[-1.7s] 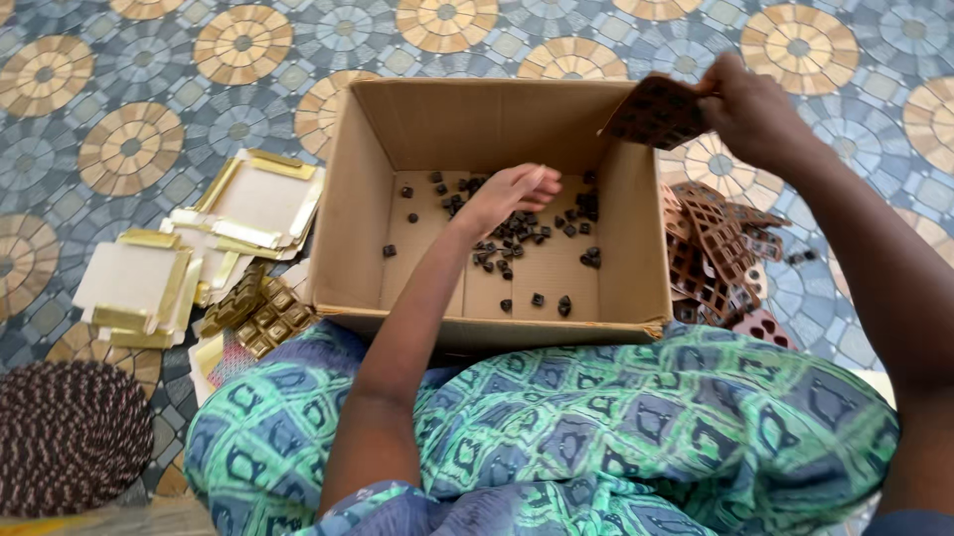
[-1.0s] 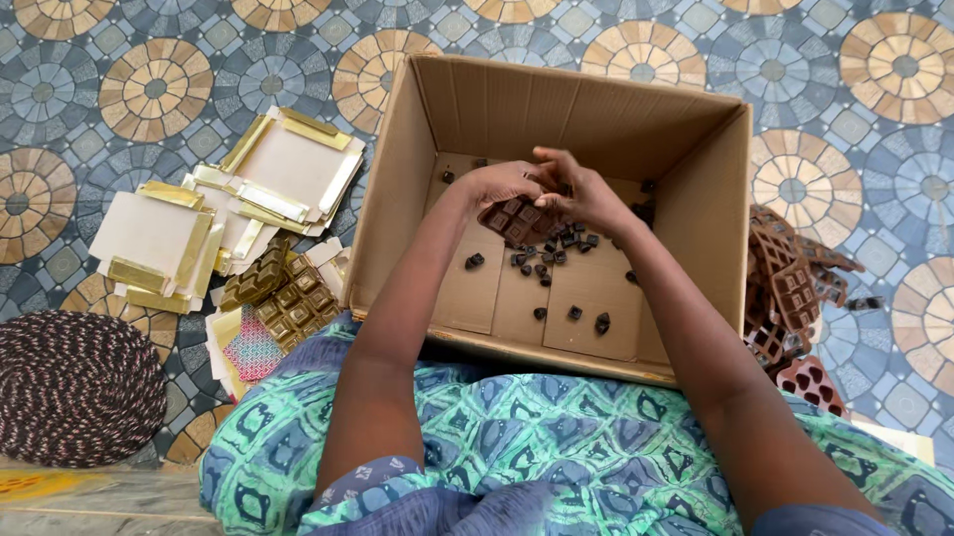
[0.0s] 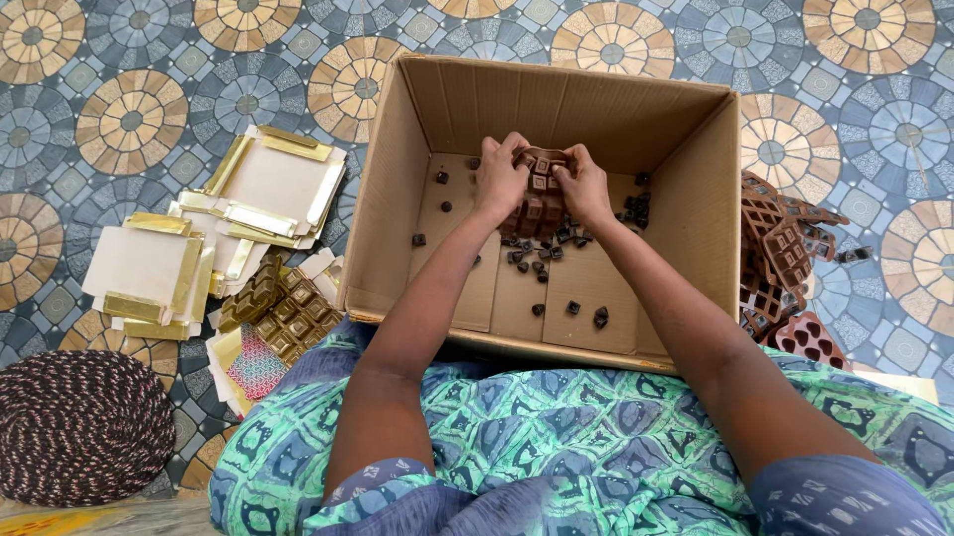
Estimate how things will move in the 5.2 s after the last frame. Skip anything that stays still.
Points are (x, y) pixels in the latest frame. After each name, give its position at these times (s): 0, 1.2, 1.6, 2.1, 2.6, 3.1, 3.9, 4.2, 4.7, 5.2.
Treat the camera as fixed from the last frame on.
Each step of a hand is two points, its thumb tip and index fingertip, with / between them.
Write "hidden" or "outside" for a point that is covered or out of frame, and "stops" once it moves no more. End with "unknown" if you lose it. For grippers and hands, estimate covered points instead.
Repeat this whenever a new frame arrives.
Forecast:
brown silicone chocolate mold with square cavities: (540, 191) (535, 179) (539, 181) (523, 179) (544, 171) (558, 179) (545, 175) (576, 155) (556, 162) (554, 159)
left hand: (520, 166)/(523, 148) (520, 162)/(513, 148) (528, 158)/(529, 158) (500, 147)/(501, 146) (539, 173)/(528, 148) (552, 181)/(536, 149) (530, 163)/(517, 143) (551, 168)/(551, 160) (530, 161)/(527, 146) (531, 168)/(528, 143)
right hand: (555, 166)/(563, 161) (544, 168)/(553, 157) (559, 173)/(562, 157) (544, 183)/(547, 173) (571, 165)/(581, 161) (577, 182)/(579, 160) (546, 176)/(548, 147) (588, 140)/(589, 126) (555, 166)/(567, 154) (569, 163)/(571, 149)

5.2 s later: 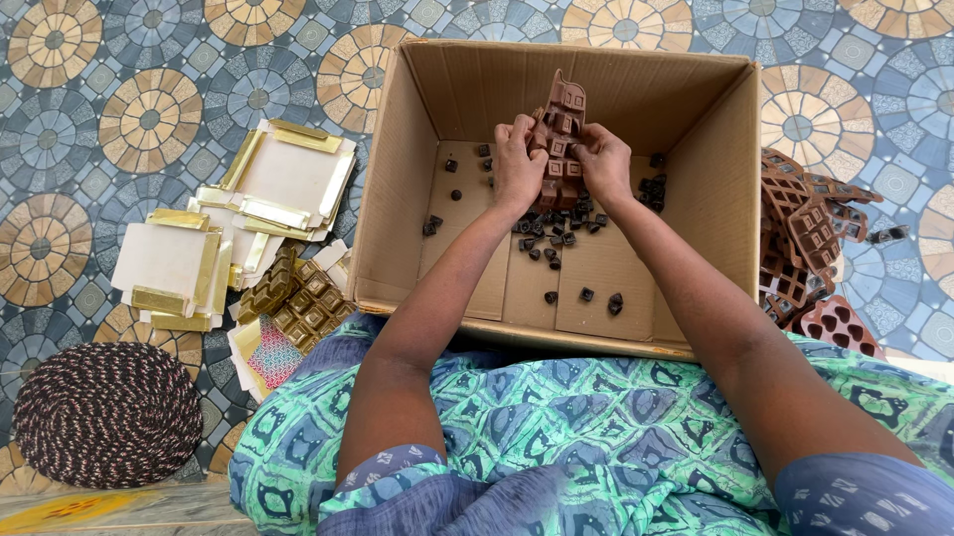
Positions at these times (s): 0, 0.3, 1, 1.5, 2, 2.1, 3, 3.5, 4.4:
brown silicone chocolate mold with square cavities: (559, 143) (550, 143) (562, 141) (542, 129) (547, 132) (544, 132) (539, 134) (589, 113) (558, 114)
left hand: (536, 153)/(532, 127) (519, 140)/(524, 122) (537, 150)/(532, 134) (527, 132)/(515, 127) (541, 160)/(518, 125) (534, 156)/(513, 122) (514, 149)/(508, 122) (574, 168)/(558, 144) (527, 165)/(525, 133)
right hand: (575, 147)/(576, 132) (560, 143)/(567, 142) (560, 152)/(575, 142) (555, 156)/(566, 130) (558, 168)/(558, 144) (556, 169)/(558, 145) (537, 168)/(555, 140) (588, 139)/(610, 119) (564, 167)/(575, 140)

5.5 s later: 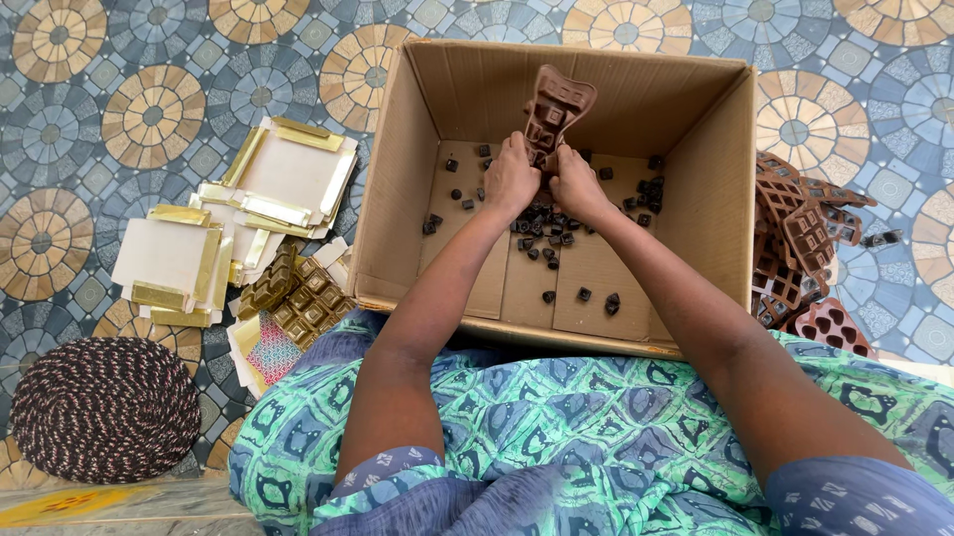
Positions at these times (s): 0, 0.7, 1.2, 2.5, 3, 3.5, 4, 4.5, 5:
brown silicone chocolate mold with square cavities: (552, 119) (556, 139) (542, 147) (633, 173) (660, 197) (894, 165) (773, 248) stops
brown silicone chocolate mold with square cavities: hidden hidden hidden hidden hidden hidden hidden (770, 292) outside
left hand: (534, 168)/(521, 145) (533, 178)/(540, 138) (518, 136)/(520, 142) (591, 132)/(588, 137) (626, 145)/(639, 129) (523, 159)/(528, 158) (568, 196)/(562, 186) (535, 208)/(531, 206) (569, 164)/(575, 167)
right hand: (555, 177)/(557, 155) (579, 144)/(565, 147) (563, 142)/(561, 145) (665, 139)/(656, 147) (735, 162)/(706, 178) (944, 121)/(918, 149) (903, 246)/(898, 252) (774, 279)/(803, 267) outside

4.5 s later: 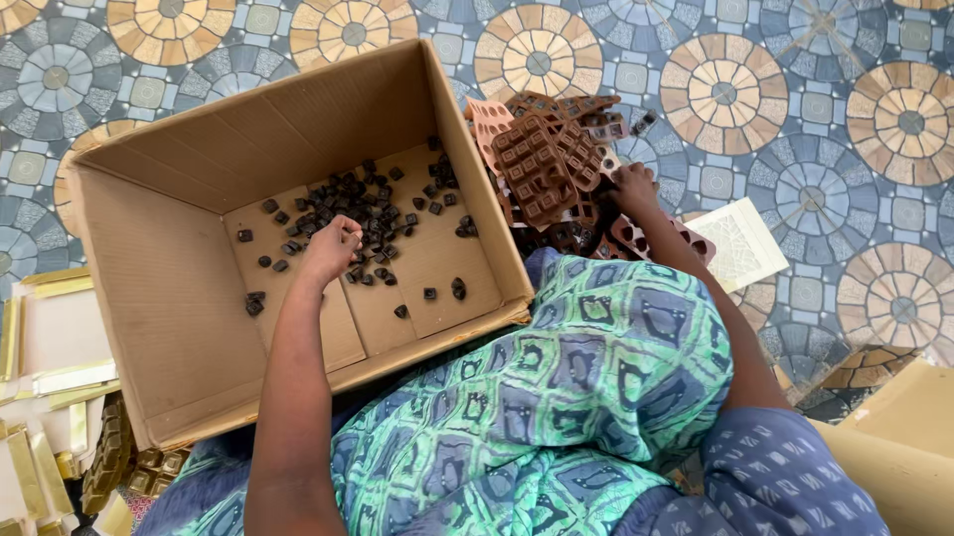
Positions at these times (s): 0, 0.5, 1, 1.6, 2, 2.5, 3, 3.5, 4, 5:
brown silicone chocolate mold with square cavities: (602, 205) (634, 24) (266, 174) (342, 173) (362, 183) (342, 217) (334, 214) (333, 188) (356, 192) (354, 188)
left hand: (358, 235)/(355, 233) (347, 188)/(363, 185) (242, 176)/(246, 145) (324, 170)/(313, 152) (342, 187)/(331, 177) (313, 191)/(306, 171) (321, 182)/(306, 181) (325, 177)/(301, 164) (331, 189)/(321, 175) (339, 174)/(327, 151)
right hand: (600, 194)/(615, 173) (637, 15)/outside (289, 165)/(300, 146) (351, 160)/(362, 147) (364, 162)/(368, 146) (343, 183)/(345, 163) (335, 197)/(329, 183) (343, 175)/(354, 166) (375, 173)/(363, 159) (356, 147)/(356, 147)

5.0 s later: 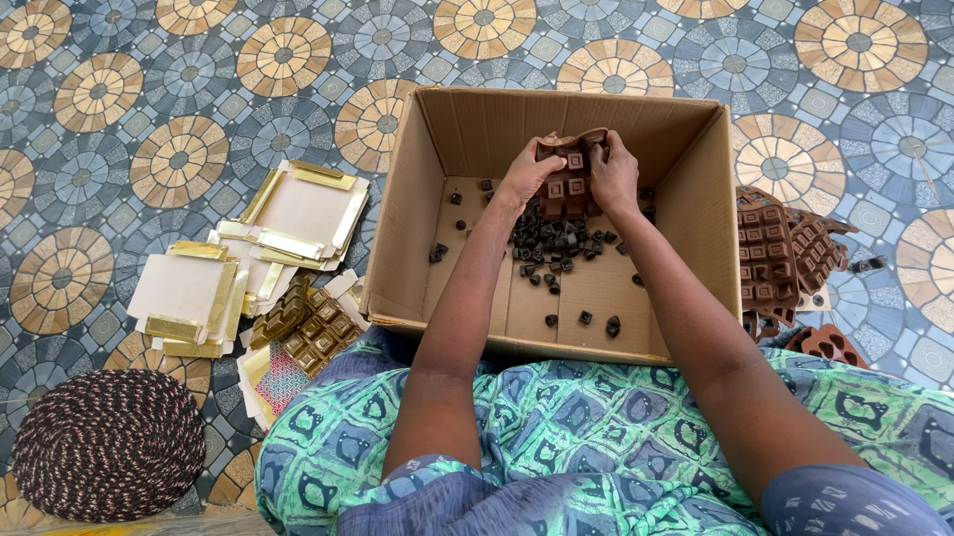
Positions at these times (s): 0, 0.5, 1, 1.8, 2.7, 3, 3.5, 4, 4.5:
brown silicone chocolate mold with square cavities: (568, 177) (561, 176) (547, 172) (560, 173) (557, 178) (558, 172) (560, 168) (579, 162) (575, 163)
left hand: (563, 160)/(557, 139) (547, 160)/(536, 151) (527, 131)/(537, 132) (532, 139)/(539, 140) (526, 141)/(528, 149) (534, 135)/(538, 142) (532, 145)/(531, 136) (560, 142)/(564, 139) (553, 153)/(552, 147)
right hand: (597, 144)/(594, 144) (577, 147)/(583, 144) (561, 161)/(566, 160) (593, 138)/(573, 144) (581, 147)/(577, 154) (587, 143)/(587, 156) (594, 145)/(577, 149) (616, 145)/(594, 139) (616, 148)/(597, 141)

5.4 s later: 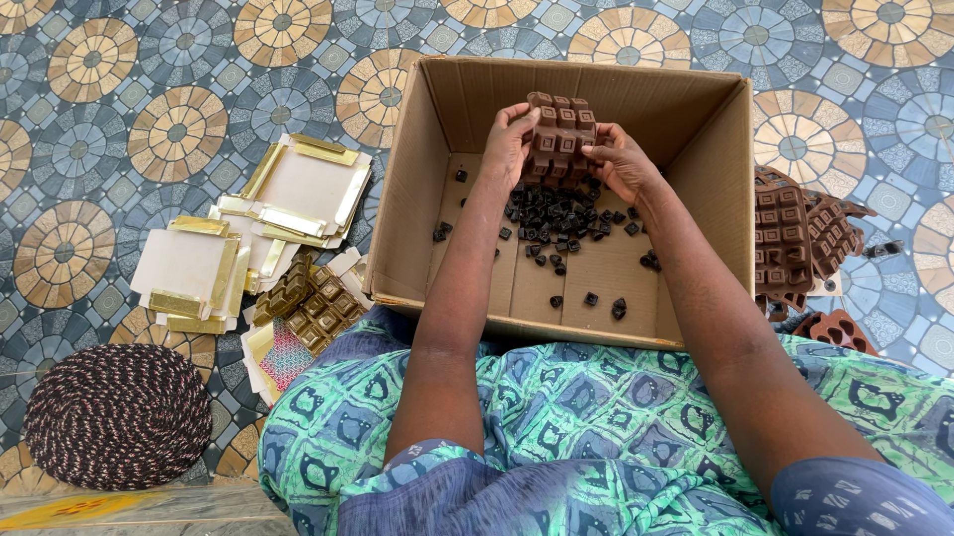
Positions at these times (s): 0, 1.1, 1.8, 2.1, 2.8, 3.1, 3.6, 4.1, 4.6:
brown silicone chocolate mold with square cavities: (558, 141) (573, 142) (574, 154) (566, 150) (563, 156) (554, 152) (565, 148) (583, 129) (575, 152)
left hand: (536, 113)/(529, 105) (544, 148)/(546, 107) (565, 164)/(543, 123) (561, 160)/(544, 133) (550, 148)/(541, 134) (545, 139)/(535, 125) (556, 131)/(551, 124) (573, 146)/(571, 124) (575, 149)/(559, 134)
right hand: (585, 146)/(592, 128) (577, 153)/(595, 138) (578, 159)/(600, 142) (571, 161)/(588, 146) (584, 148)/(584, 148) (588, 132)/(589, 139) (597, 131)/(602, 124) (596, 154)/(611, 135) (593, 150)/(601, 148)

